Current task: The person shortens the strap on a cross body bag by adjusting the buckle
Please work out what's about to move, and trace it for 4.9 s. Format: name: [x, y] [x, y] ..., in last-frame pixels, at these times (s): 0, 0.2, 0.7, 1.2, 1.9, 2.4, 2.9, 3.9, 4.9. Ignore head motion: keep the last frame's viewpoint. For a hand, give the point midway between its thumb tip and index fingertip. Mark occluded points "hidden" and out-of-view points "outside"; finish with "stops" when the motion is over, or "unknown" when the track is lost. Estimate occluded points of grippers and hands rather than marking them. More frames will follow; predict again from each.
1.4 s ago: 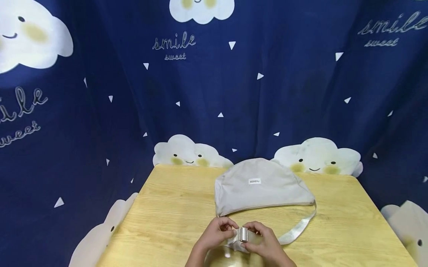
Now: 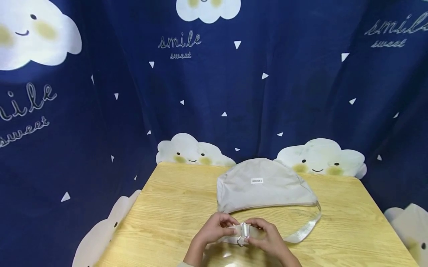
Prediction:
left hand: [239, 228] [240, 229] [247, 230] [251, 226] stops
right hand: [247, 231] [247, 230] [251, 230] [254, 226] [254, 224] [264, 231] [265, 230] [256, 226] [260, 228]

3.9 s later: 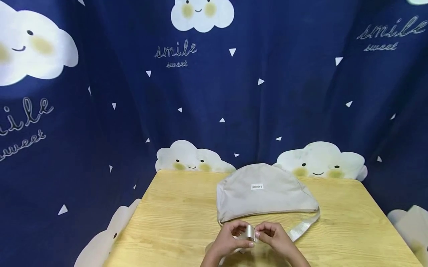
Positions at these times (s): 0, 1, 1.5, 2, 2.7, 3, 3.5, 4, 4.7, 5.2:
beige crossbody bag with strap: [265, 195] [264, 197] [261, 199] [261, 198] [260, 199] [259, 200] [259, 200] [259, 199] [256, 202] [256, 202]
left hand: [254, 235] [251, 234] [254, 235] [249, 233] [249, 235] [249, 233] [252, 231] [249, 230] [247, 226] [252, 234]
right hand: [257, 232] [261, 234] [257, 231] [268, 233] [261, 232] [257, 230] [260, 227] [268, 236] [262, 232] [263, 236]

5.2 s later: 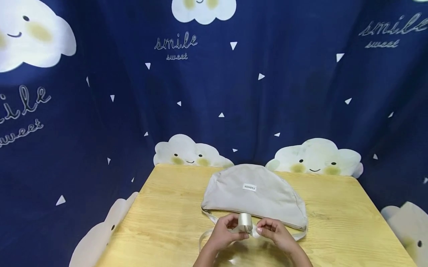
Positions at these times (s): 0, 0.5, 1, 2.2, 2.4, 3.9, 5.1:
right hand: [260, 230] [256, 227] [254, 226] [254, 227] [254, 226] [252, 227] [244, 226]

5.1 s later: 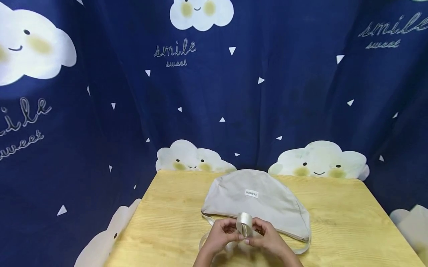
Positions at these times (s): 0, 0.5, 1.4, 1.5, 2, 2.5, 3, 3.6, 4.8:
left hand: [245, 230] [244, 229] [244, 242] [243, 244] [242, 240] [238, 240] [246, 240] [244, 236] [235, 234]
right hand: [247, 232] [247, 232] [251, 235] stops

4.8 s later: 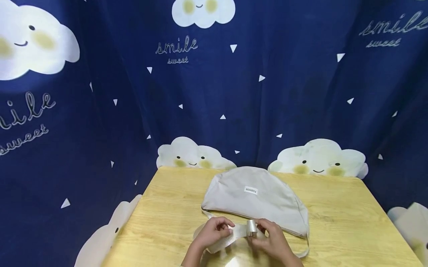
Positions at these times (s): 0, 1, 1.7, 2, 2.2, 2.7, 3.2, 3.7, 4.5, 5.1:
left hand: [235, 229] [247, 232] [234, 228] [228, 225] [231, 227] [249, 233] [250, 235] [248, 236] [231, 228] [235, 234]

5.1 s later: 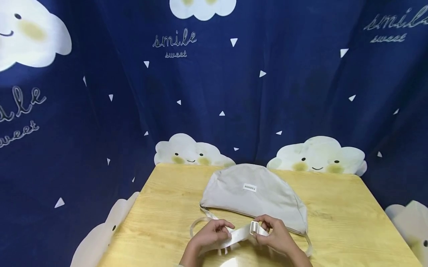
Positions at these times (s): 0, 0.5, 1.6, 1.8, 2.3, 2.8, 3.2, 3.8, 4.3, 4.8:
left hand: [234, 232] [246, 230] [238, 222] [242, 222] [248, 225] [248, 228] [249, 230] [250, 232] [252, 234] [248, 229]

